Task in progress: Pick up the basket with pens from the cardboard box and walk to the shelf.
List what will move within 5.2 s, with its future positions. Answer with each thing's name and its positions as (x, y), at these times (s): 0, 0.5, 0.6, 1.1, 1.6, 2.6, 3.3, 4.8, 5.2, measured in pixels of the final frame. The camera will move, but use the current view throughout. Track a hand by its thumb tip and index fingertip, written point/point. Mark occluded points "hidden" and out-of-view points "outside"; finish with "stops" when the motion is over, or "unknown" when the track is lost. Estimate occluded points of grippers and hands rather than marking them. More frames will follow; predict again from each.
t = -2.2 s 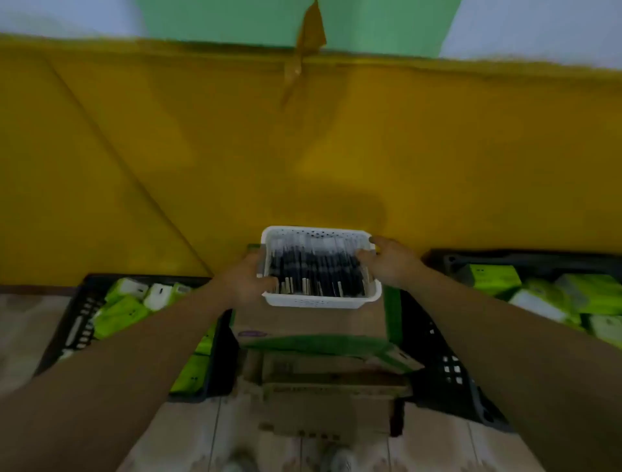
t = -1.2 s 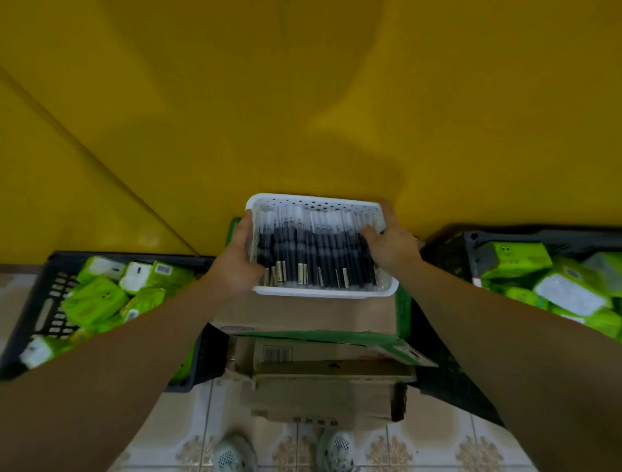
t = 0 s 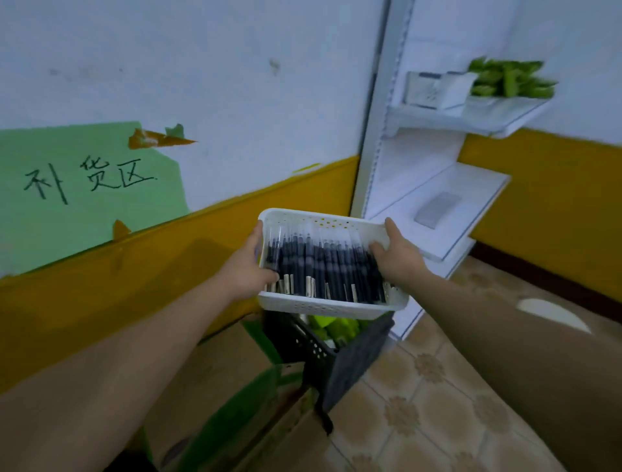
white plastic basket: (328, 264) outside outside outside outside (616, 191) (573, 172) (477, 208) (493, 250)
left hand: (281, 273)/(260, 218) (562, 323)/(549, 248) (621, 340)/(606, 262) outside outside (591, 177)/(589, 151) (560, 161)/(550, 140) (495, 218)/(472, 203) (533, 269)/(525, 267)
right hand: (374, 239)/(391, 215) outside outside outside outside outside (612, 155)/outside (480, 181)/(465, 172) (475, 220)/(454, 210)

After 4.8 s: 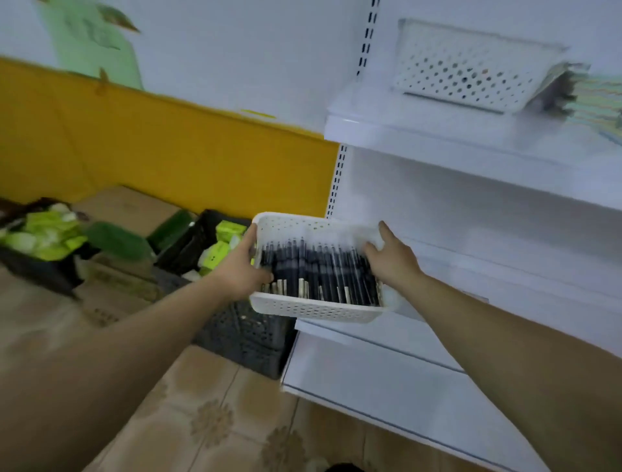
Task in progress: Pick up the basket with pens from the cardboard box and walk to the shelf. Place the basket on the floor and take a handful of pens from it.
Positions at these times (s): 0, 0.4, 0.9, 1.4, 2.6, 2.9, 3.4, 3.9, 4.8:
white plastic basket: (319, 268) (202, 289) (159, 435) outside outside outside stops
left hand: (271, 274)/(253, 220) (148, 331)/(96, 279) outside outside outside outside outside outside outside
right hand: (366, 240)/(381, 219) (237, 243)/(244, 216) (186, 366)/(187, 334) (225, 429)/(219, 405) (235, 447)/(228, 425) (229, 453)/(227, 436) (231, 469)/(229, 443) (231, 470)/(227, 444) outside/(226, 465)

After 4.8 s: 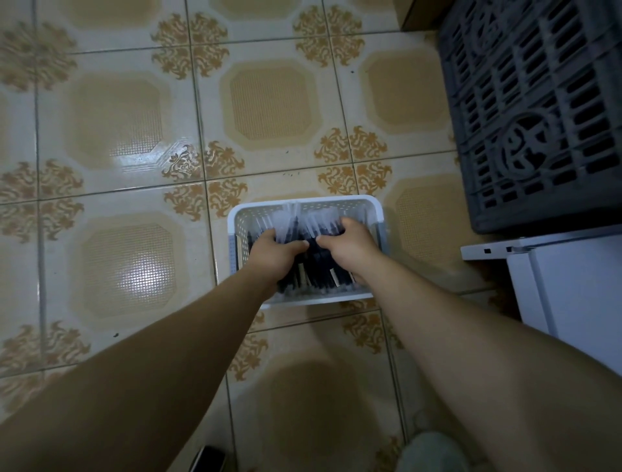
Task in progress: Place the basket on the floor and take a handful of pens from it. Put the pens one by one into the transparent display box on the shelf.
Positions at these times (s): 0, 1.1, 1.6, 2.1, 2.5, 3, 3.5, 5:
bunch of black pens: (306, 248) (301, 240) (315, 224) outside hidden hidden hidden hidden
left hand: (305, 241)/(298, 235) (301, 234)/(303, 223) (325, 219)/(332, 205) unknown
right hand: (316, 234)/(324, 224) (308, 218)/(311, 208) (318, 190)/(313, 187) unknown

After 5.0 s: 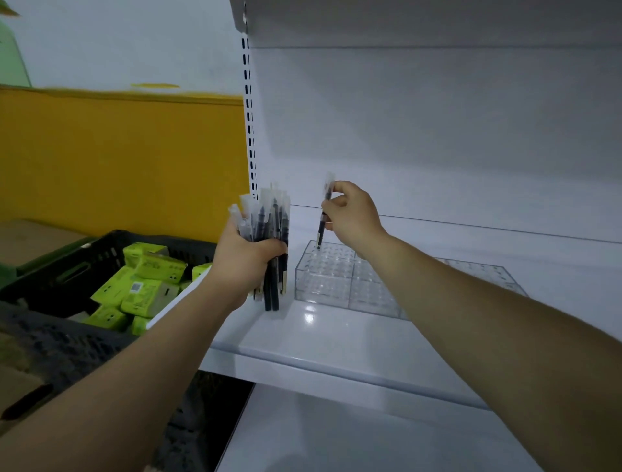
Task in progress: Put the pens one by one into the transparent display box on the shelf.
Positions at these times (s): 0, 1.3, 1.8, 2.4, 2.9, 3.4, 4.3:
black pen with clear cap: (325, 213) (311, 228) (311, 228) (311, 228) hidden hidden hidden
black pen with clear cap: hidden (296, 232) (323, 209) (325, 219) (318, 230) stops
left hand: (284, 244)/(266, 216) (296, 238)/(287, 208) (281, 236)/(266, 216) (288, 240)/(273, 217) stops
right hand: (325, 201)/(322, 189) (294, 195)/(293, 206) (342, 169)/(337, 178) (332, 183)/(329, 195) (320, 202)/(323, 211) (317, 212)/(320, 214) (321, 213)/(322, 217)

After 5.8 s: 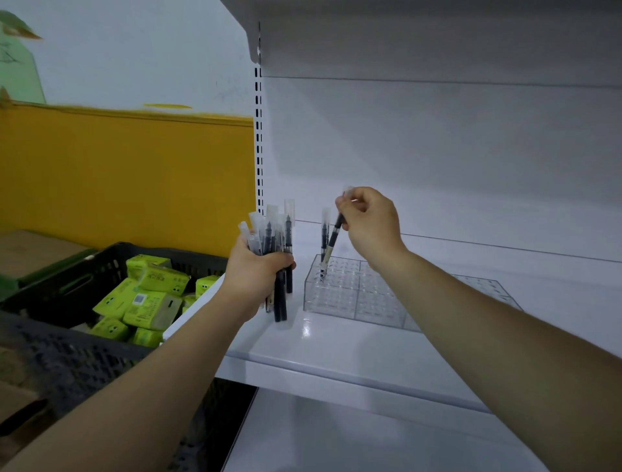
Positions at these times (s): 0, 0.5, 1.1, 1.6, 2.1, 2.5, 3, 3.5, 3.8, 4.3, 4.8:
black pen with clear cap: (335, 233) (324, 246) (323, 247) (323, 247) (323, 247) hidden hidden hidden hidden hidden hidden
black pen with clear cap: (290, 245) (294, 245) (301, 245) (334, 225) (332, 232) (323, 249) (322, 252) (320, 256) (320, 256) (320, 256) hidden
black pen with clear cap: hidden hidden hidden hidden hidden hidden hidden (294, 256) (314, 239) (332, 238) (322, 256)
left hand: (291, 256)/(278, 238) (294, 258)/(282, 235) (302, 256)/(290, 234) (289, 252)/(282, 238) (287, 256)/(287, 246) (286, 257)/(287, 246) (288, 256)/(287, 244) (298, 257)/(298, 240) (281, 248)/(279, 242) (288, 251)/(280, 242) (291, 255)/(285, 248)
right hand: (339, 194)/(339, 198) (321, 220)/(324, 217) (305, 213)/(301, 224) (341, 194)/(337, 203) (334, 204)/(331, 206) (321, 225)/(320, 228) (318, 233)/(329, 235) (298, 222)/(297, 233) (329, 196)/(332, 207) (341, 201)/(347, 213) (323, 230)/(329, 238)

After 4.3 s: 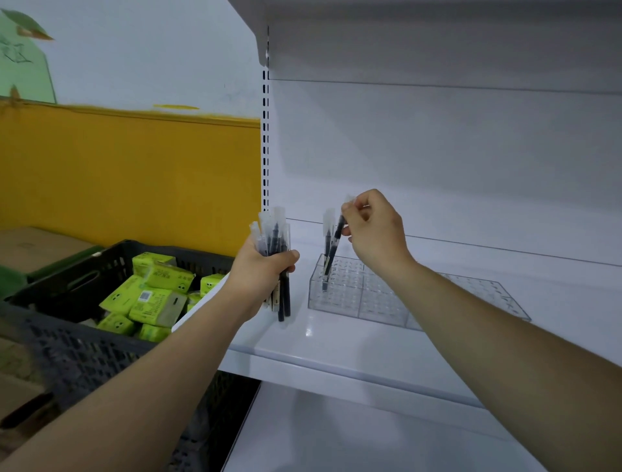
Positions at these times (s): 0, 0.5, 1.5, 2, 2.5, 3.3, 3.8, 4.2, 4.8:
bunch of black pens: (274, 264) (278, 263) (263, 264) (267, 268) (265, 258) (312, 269) (294, 266) stops
black pen with clear cap: (337, 237) (327, 255) (326, 257) (326, 257) hidden hidden hidden hidden hidden
black pen with clear cap: hidden hidden (333, 234) (335, 236) (326, 258) stops
black pen with clear cap: hidden hidden hidden hidden hidden (332, 262) (365, 221) (353, 223) (346, 236)
left hand: (294, 249)/(286, 241) (296, 254)/(291, 246) (281, 248)/(281, 246) (287, 259)/(286, 254) (284, 246)/(282, 243) (332, 260)/(338, 247) (308, 253)/(308, 249) (299, 255)/(300, 248) (307, 254)/(303, 252)
right hand: (346, 201)/(353, 213) (328, 230)/(334, 238) (355, 190)/(353, 196) (345, 196)/(342, 198) (329, 233)/(330, 234) (329, 229)/(331, 238) (370, 190)/(375, 195) (358, 190)/(361, 195) (347, 215)/(349, 221)

